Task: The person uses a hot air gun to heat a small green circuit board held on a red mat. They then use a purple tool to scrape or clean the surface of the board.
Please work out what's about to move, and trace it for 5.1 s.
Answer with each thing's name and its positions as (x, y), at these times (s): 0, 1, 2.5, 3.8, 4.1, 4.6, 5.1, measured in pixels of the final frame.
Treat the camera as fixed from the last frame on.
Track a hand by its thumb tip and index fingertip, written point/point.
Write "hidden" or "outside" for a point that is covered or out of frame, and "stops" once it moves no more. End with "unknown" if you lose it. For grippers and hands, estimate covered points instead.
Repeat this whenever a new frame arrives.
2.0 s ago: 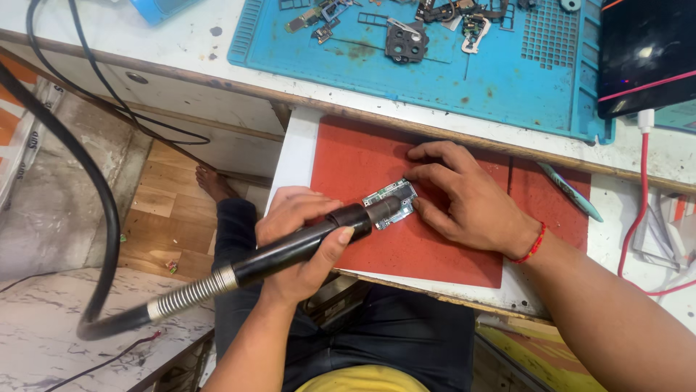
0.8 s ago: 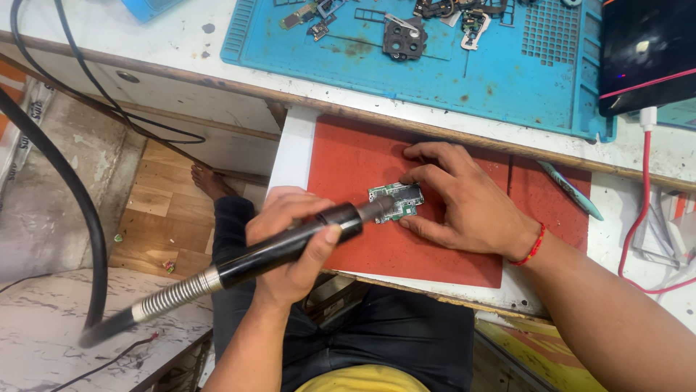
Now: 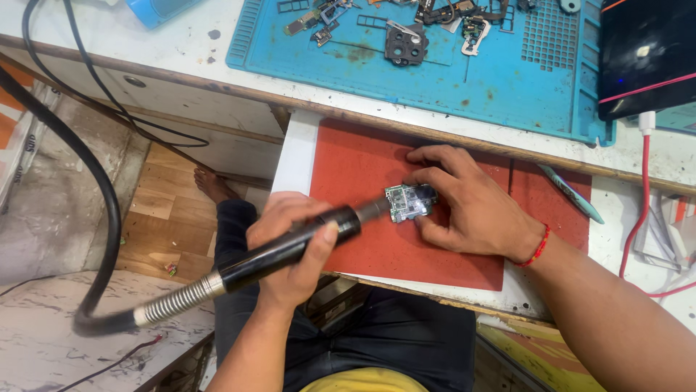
left hand: (334, 228)/(326, 211) (339, 235)/(332, 213) (339, 233)/(326, 212) (333, 226)/(323, 210) (346, 239)/(333, 217) (348, 242)/(332, 218) (340, 235)/(326, 215)

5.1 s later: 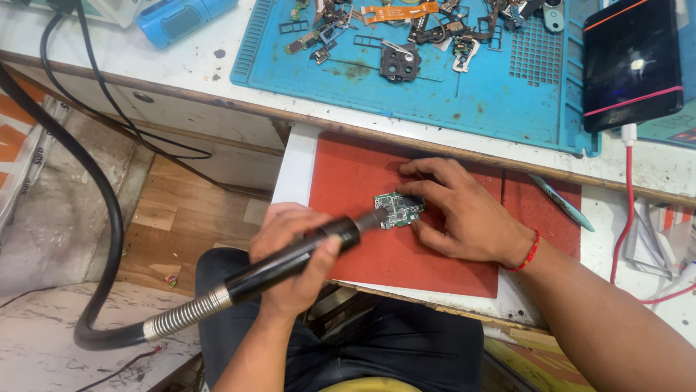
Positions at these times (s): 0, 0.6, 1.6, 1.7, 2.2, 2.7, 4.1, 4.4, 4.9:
black hot air gun: (287, 262) (282, 252) (293, 268) (280, 257) (274, 253) (271, 255) (290, 256) (295, 265) (286, 263)
left hand: (338, 241)/(324, 222) (333, 228)/(319, 211) (349, 252)/(335, 227) (333, 234)/(319, 215) (321, 228)/(313, 214) (320, 231)/(314, 218) (342, 242)/(333, 219) (351, 250)/(337, 226) (335, 236)/(319, 217)

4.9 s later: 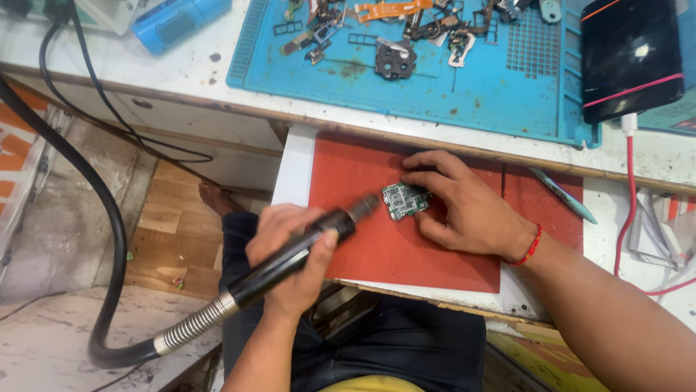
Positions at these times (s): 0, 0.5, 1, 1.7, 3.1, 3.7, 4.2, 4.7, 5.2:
black hot air gun: (287, 261) (292, 261) (286, 257) (292, 266) (259, 238) (267, 245) (271, 247) (275, 257) (269, 248)
small green circuit board: (406, 199) (403, 199) (401, 199) (399, 198) (401, 203) (401, 202) (402, 213) (399, 205) (401, 207)
left hand: (335, 233)/(319, 215) (342, 237)/(325, 217) (335, 231)/(318, 215) (345, 249)/(332, 228) (303, 220)/(307, 208) (315, 232)/(313, 216) (318, 231)/(316, 216) (329, 239)/(321, 221) (318, 227)/(309, 215)

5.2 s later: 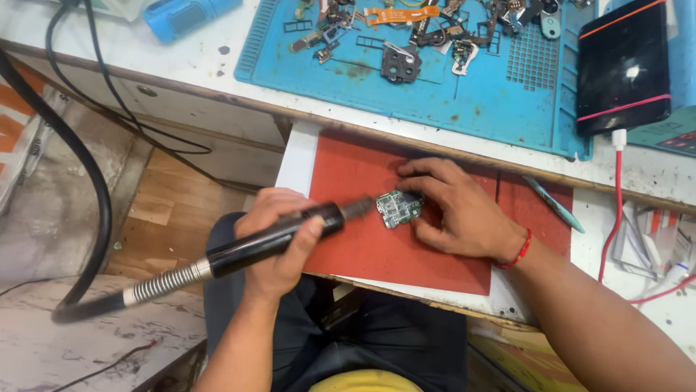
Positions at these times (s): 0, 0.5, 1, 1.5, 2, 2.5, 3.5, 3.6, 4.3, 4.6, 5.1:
black hot air gun: (270, 242) (272, 248) (273, 239) (268, 236) (269, 233) (270, 233) (282, 248) (281, 241) (268, 242) (272, 237) (266, 238)
small green circuit board: (399, 207) (397, 208) (398, 207) (393, 205) (390, 201) (390, 202) (386, 211) (385, 209) stops
left hand: (319, 223)/(310, 211) (316, 225)/(308, 212) (319, 215)/(308, 208) (313, 211)/(302, 199) (315, 210)/(305, 198) (319, 214)/(307, 200) (336, 236)/(325, 216) (329, 224)/(318, 210) (316, 224)/(312, 211) (321, 217)/(310, 205) (312, 218)/(304, 206)
right hand: (420, 220)/(403, 185) (420, 223)/(400, 185) (416, 222)/(399, 187) (415, 220)/(396, 184) (406, 221)/(395, 180) (413, 218)/(397, 179) (408, 238)/(385, 173) (401, 234)/(380, 175) (396, 236)/(380, 174) (404, 231)/(386, 171) (409, 229)/(389, 175)

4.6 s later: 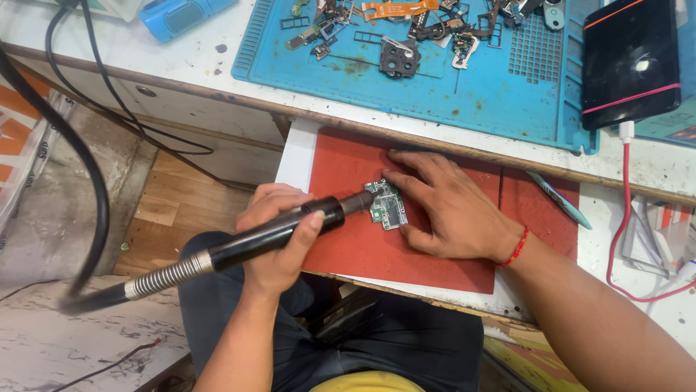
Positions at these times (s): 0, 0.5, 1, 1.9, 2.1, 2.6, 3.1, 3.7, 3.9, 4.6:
black hot air gun: (272, 236) (266, 237) (267, 236) (281, 247) (277, 254) (278, 256) (276, 244) (269, 239) (270, 240) (276, 234)
left hand: (322, 217)/(311, 204) (313, 217)/(304, 205) (317, 216)/(306, 202) (337, 233)/(323, 214) (334, 247)/(325, 220) (335, 244)/(321, 219) (327, 224)/(313, 210) (319, 220)/(308, 204) (321, 223)/(311, 206) (330, 216)/(315, 199)
right hand: (407, 232)/(389, 170) (412, 230)/(392, 174) (410, 231)/(394, 171) (413, 233)/(391, 177) (413, 234)/(390, 176) (402, 225)/(400, 168) (418, 230)/(391, 177) (417, 212)/(403, 176) (416, 214)/(396, 185) (407, 215)/(393, 180)

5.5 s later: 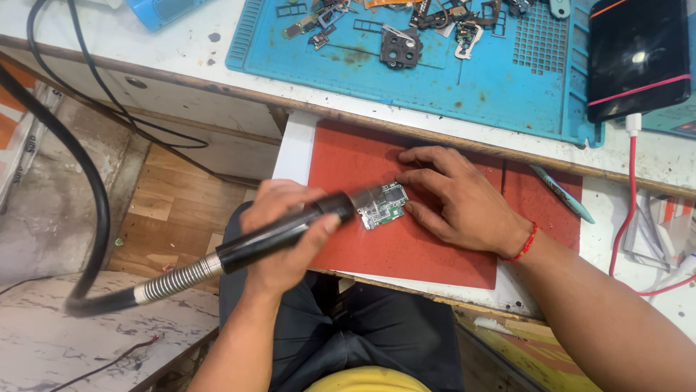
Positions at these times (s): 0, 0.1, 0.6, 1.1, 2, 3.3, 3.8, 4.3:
black hot air gun: (281, 234) (281, 232) (284, 240) (276, 247) (276, 246) (269, 237) (266, 240) (273, 248)
small green circuit board: (383, 205) (385, 207) (381, 205) (384, 202) (395, 193) stops
left hand: (335, 221)/(320, 202) (337, 220)/(323, 201) (343, 234)/(328, 205) (329, 231)/(321, 211) (331, 235)/(324, 212) (321, 217)/(312, 203) (322, 223)/(315, 209) (330, 241)/(322, 211)

